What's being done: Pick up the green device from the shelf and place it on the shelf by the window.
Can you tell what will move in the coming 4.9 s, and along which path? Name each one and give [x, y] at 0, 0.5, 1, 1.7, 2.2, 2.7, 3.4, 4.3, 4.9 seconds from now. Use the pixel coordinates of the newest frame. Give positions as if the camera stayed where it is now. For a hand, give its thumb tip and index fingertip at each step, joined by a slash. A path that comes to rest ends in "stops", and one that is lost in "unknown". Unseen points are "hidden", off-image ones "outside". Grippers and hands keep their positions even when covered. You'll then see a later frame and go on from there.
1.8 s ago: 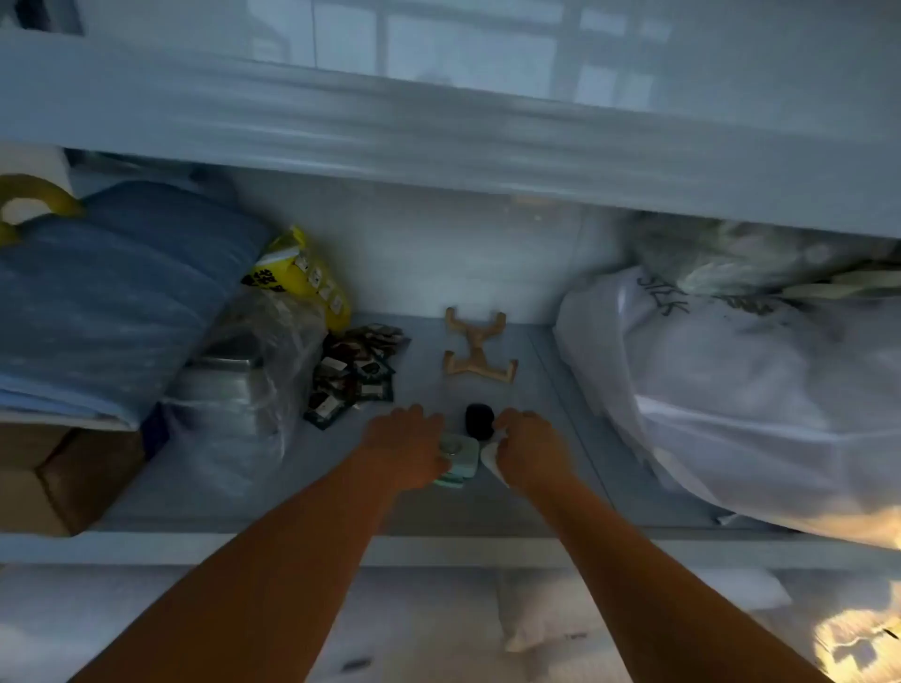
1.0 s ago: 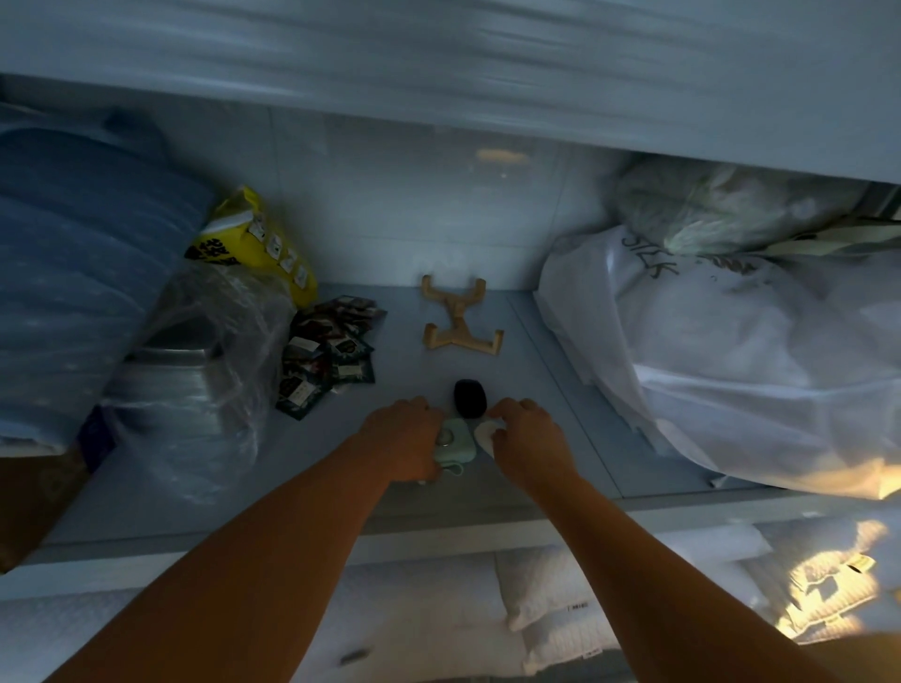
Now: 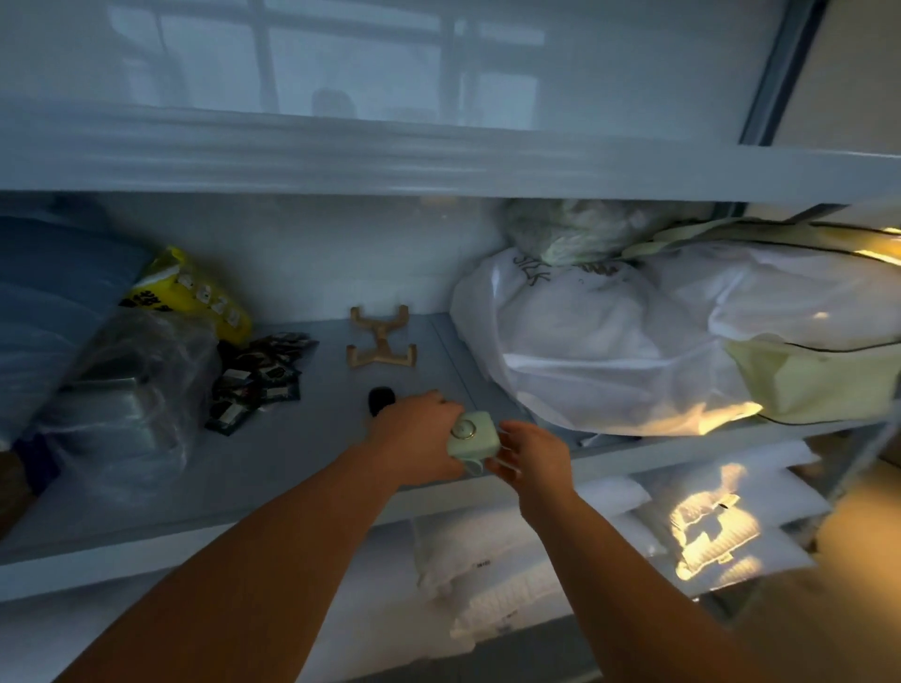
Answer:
pale green device: [469, 435] [584, 482] outside hidden hidden hidden hidden hidden hidden
left hand: [473, 471]/[457, 434] [568, 517]/[581, 467] outside/[838, 667] unknown
right hand: [508, 437]/[497, 430] [627, 508]/[610, 482] outside unknown

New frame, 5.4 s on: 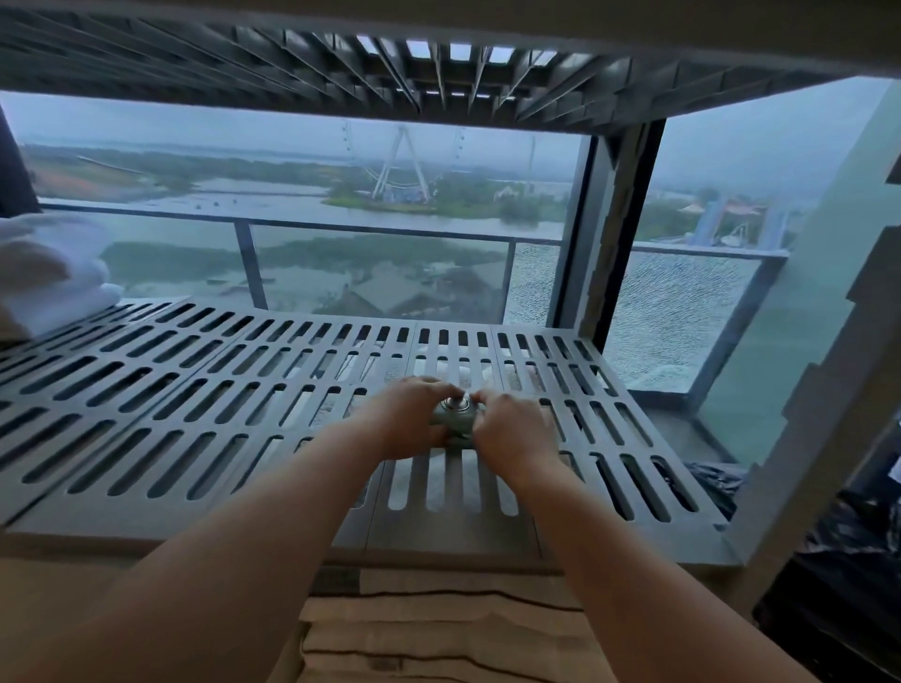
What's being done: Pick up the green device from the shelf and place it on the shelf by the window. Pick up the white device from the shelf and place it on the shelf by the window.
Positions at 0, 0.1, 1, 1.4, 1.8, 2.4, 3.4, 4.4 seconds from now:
pale green device: [455, 415] [456, 416] [421, 418] [456, 434] [456, 434] hidden hidden hidden
left hand: [452, 428]/[462, 389] [449, 427]/[461, 389] [408, 402]/[404, 384] [315, 432]/[303, 425] [123, 543]/[115, 554] unknown
right hand: [487, 411]/[472, 399] [490, 413]/[473, 402] [449, 406]/[453, 384] [358, 417]/[361, 405] [185, 523]/[199, 519] unknown

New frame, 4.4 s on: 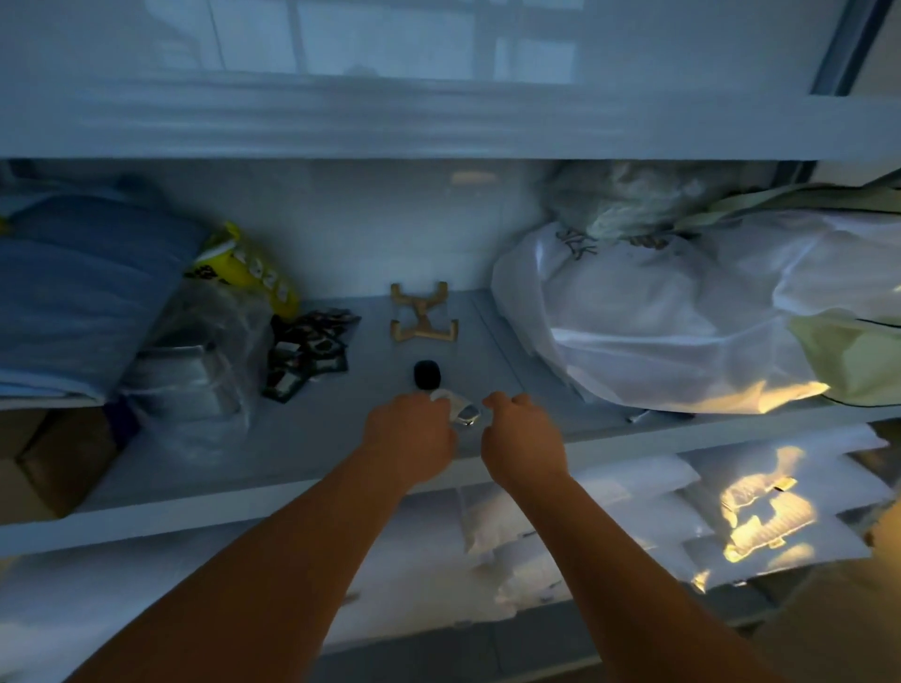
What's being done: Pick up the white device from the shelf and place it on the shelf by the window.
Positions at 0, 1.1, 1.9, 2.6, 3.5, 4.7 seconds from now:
white device with silver tip: [456, 408] [462, 410] [491, 406] [591, 473] outside hidden
left hand: [449, 422]/[439, 415] [443, 402]/[462, 392] [476, 411]/[486, 385] [573, 483]/[588, 448] outside unknown
right hand: [493, 428]/[491, 402] [500, 406]/[495, 372] [538, 418]/[521, 406] [644, 498]/[624, 473] outside unknown

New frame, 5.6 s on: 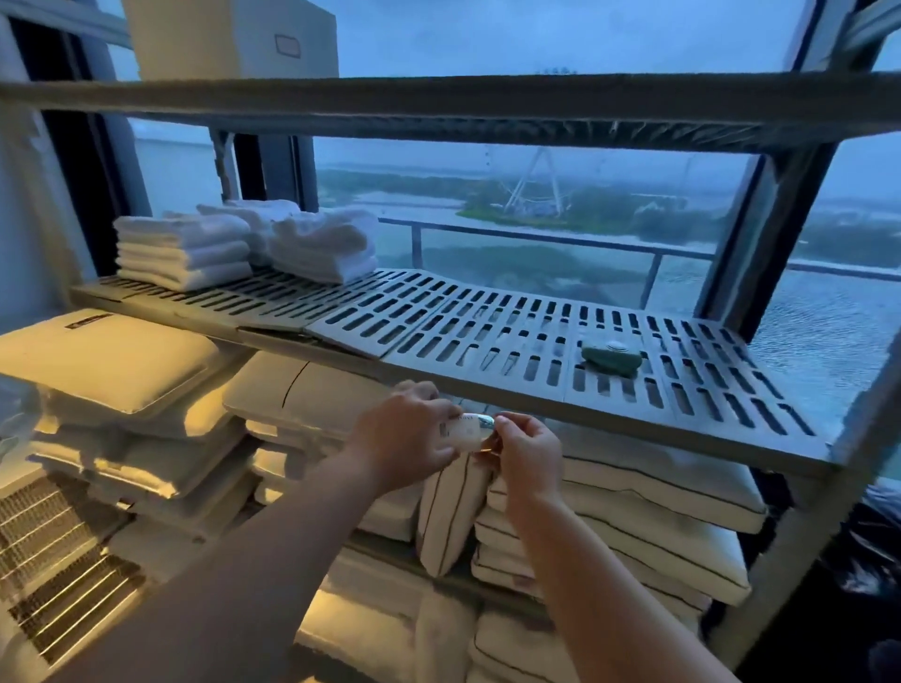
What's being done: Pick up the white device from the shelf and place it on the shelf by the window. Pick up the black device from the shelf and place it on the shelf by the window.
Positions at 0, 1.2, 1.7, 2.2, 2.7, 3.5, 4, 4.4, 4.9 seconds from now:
white device with silver tip: [467, 431] [640, 340] [683, 349] [679, 365] [675, 365] [678, 367] [678, 367] hidden hidden
left hand: [463, 442]/[464, 398] [639, 344]/[635, 318] [689, 355]/[684, 331] [686, 365]/[682, 348] [676, 367]/[674, 350] [599, 364]/[587, 334] [426, 398]/[404, 374] [183, 512]/[159, 490] outside
right hand: [501, 421]/[496, 418] [669, 329]/[661, 329] [708, 341]/[702, 337] [704, 348]/[699, 343] [706, 352]/[698, 345] [623, 335]/[618, 330] [459, 375]/[452, 375] [230, 485]/[228, 474] outside

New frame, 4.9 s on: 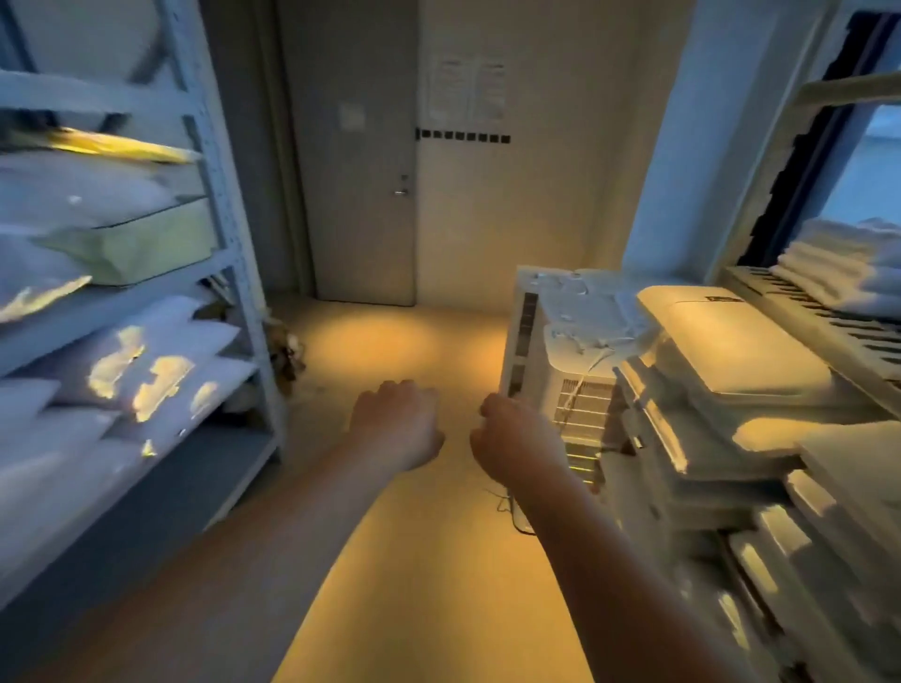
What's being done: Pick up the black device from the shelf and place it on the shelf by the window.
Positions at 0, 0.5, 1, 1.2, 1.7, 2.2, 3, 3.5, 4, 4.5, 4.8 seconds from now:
left hand: [446, 430]/[432, 406] [121, 473]/[104, 468] outside outside outside outside outside outside outside outside outside
right hand: [478, 424]/[482, 409] [189, 442]/[190, 429] outside outside outside outside outside outside outside outside [8, 352]/outside

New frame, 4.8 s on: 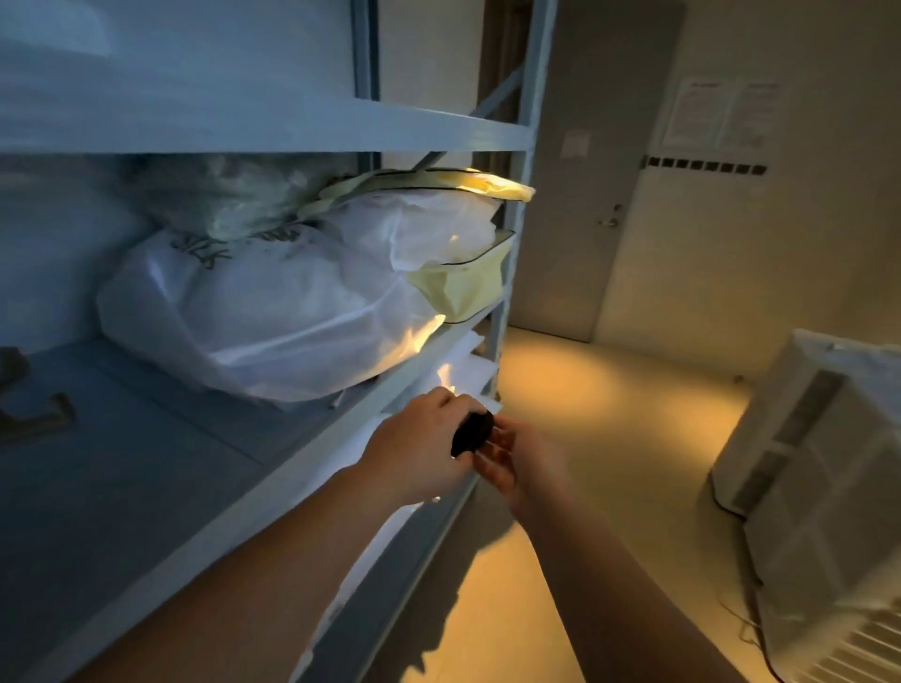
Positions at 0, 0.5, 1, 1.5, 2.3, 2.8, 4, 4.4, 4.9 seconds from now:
small black device: [470, 432] [821, 529] outside hidden hidden hidden hidden hidden hidden
left hand: [474, 453]/[488, 407] [833, 559]/[848, 506] outside unknown
right hand: [495, 435]/[481, 423] [851, 542]/[826, 520] outside unknown

